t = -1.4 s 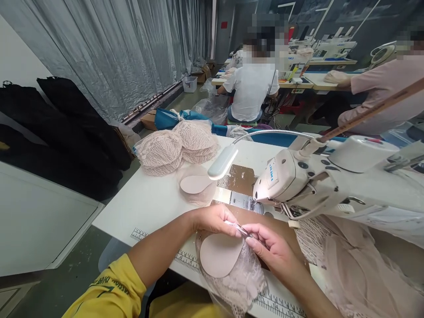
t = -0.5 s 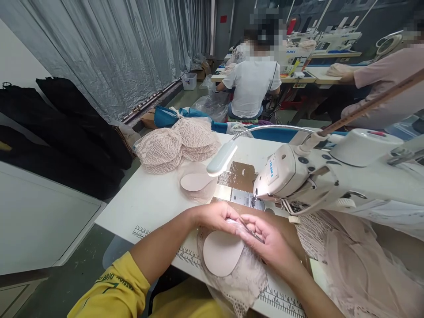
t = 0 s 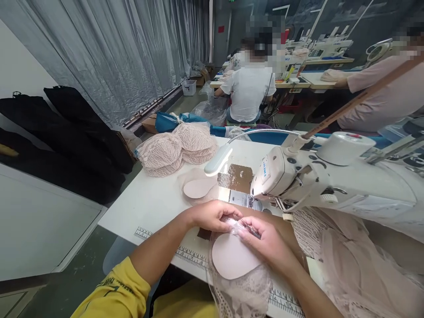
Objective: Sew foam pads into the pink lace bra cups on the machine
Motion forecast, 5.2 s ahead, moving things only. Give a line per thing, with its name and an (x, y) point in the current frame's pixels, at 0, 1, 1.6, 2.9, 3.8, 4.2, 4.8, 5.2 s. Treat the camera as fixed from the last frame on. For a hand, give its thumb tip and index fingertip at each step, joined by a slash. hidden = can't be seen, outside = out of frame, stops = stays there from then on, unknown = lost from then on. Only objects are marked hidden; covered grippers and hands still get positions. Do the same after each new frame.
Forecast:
pink lace bra cup with foam pad: (238, 265) (245, 263) (269, 273) (273, 273) stops
pink lace bra cup with foam pad: (199, 189) (199, 189) (217, 217) (228, 242) (226, 242) (226, 242) (223, 236) (225, 232)
black thread snips: (250, 230) (266, 228) (272, 253) (256, 221) (248, 221) (251, 222) (260, 221) (259, 227)
left hand: (232, 231)/(244, 219) (224, 206)/(225, 207) (222, 201)/(218, 202) (240, 223)/(232, 221) (241, 221)/(240, 224) (242, 223)/(240, 225) (238, 215)/(236, 216) (237, 207)/(236, 211)
right hand: (239, 228)/(238, 229) (259, 226)/(255, 218) (269, 255)/(269, 262) (241, 212)/(242, 223) (244, 219)/(239, 219) (245, 219)/(240, 220) (249, 220)/(253, 224) (248, 224)/(257, 229)

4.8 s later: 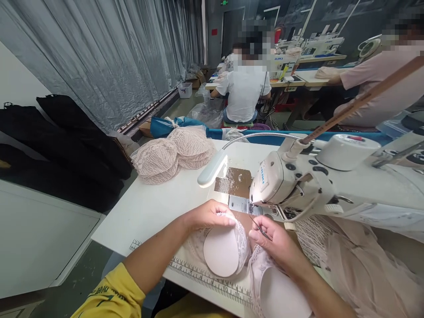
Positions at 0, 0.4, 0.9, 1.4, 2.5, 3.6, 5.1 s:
pink lace bra cup with foam pad: (222, 248) (224, 244) (228, 243) (234, 230) (235, 211) (232, 206) (214, 207)
black thread snips: (260, 230) (260, 236) (265, 231) (269, 233) (254, 234) (252, 235) hidden
left hand: (237, 225)/(235, 225) (235, 216)/(235, 219) (228, 221)/(229, 216) (238, 209)/(244, 205) (234, 225)/(249, 213) (242, 227)/(254, 219) (210, 207)/(214, 200)
right hand: (249, 229)/(254, 233) (248, 233)/(258, 238) (254, 232)/(256, 236) (263, 232)/(258, 232) (268, 241)/(249, 220) (269, 237)/(250, 220) unknown

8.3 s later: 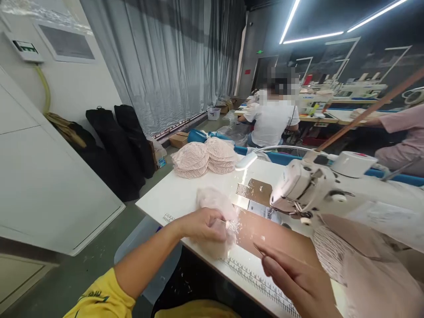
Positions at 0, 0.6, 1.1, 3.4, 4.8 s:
black thread snips: (262, 253) (254, 242) hidden (322, 282) (322, 282)
pink lace bra cup with foam pad: (215, 203) (224, 206) (224, 203) (245, 314) (247, 291)
pink lace bra cup with foam pad: (216, 242) (205, 253) (180, 203) stops
left hand: (228, 239)/(227, 231) (208, 233)/(220, 219) (214, 207)/(212, 196) (225, 306)/outside (246, 273)/(230, 284)
right hand: (267, 257)/(256, 245) (253, 246)/(248, 238) (277, 272)/(272, 259) unknown

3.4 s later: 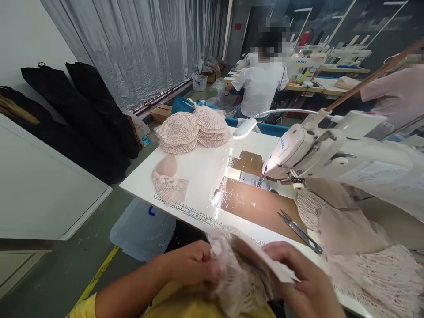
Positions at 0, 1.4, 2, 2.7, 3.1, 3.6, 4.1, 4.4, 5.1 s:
pink lace bra cup with foam pad: (244, 272) (245, 252) (246, 251) (249, 237) (253, 224) (242, 234) (243, 234) (241, 235) (246, 236)
left hand: (226, 270)/(231, 283) (245, 239)/(228, 249) (244, 244)/(225, 248) (224, 206)/(234, 222) (253, 250)/(250, 237) (244, 242)/(248, 220) (245, 232)/(242, 226) (244, 223)/(242, 228) (249, 226)/(240, 226)

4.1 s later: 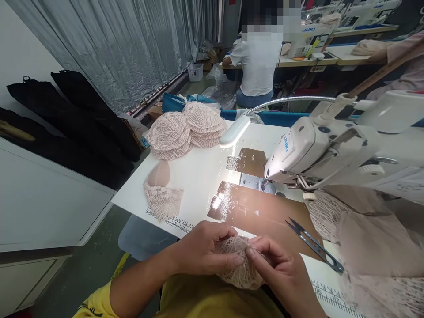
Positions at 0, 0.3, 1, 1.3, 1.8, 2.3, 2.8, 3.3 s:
pink lace bra cup with foam pad: (240, 263) (239, 262) (245, 265) (245, 263) (253, 266) (244, 217) (240, 191) (242, 193)
left hand: (242, 263)/(239, 251) (241, 249)/(240, 252) (248, 253)/(237, 250) (248, 247)/(240, 250) (260, 254)/(251, 253) (228, 177)/(221, 185) (262, 208)/(254, 213) (263, 195)/(265, 194)
right hand: (246, 247)/(251, 261) (246, 247)/(250, 261) (249, 244)/(252, 261) (253, 245)/(248, 254) (262, 242)/(265, 256) (294, 223)/(285, 223) (274, 211)/(262, 211) (282, 207)/(261, 194)

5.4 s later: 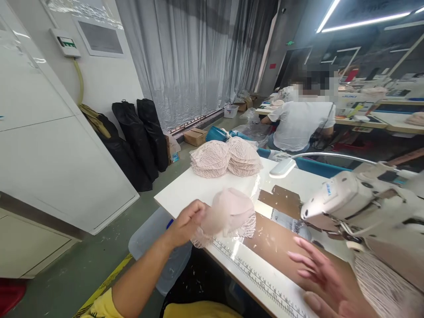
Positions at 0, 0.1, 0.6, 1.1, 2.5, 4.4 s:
pink lace bra cup with foam pad: (217, 220) (239, 246) (279, 297) (278, 303) (280, 310) (273, 292)
left hand: (203, 209)/(202, 218) (228, 234)/(227, 241) (273, 288)/(283, 271) (268, 267)/(268, 276) (199, 204)/(194, 210) (250, 262)/(255, 274)
right hand: (301, 281)/(299, 242) (303, 294)/(284, 243) (289, 292)/(274, 271) (286, 297)/(270, 268) (288, 303)/(277, 288) (311, 304)/(311, 298)

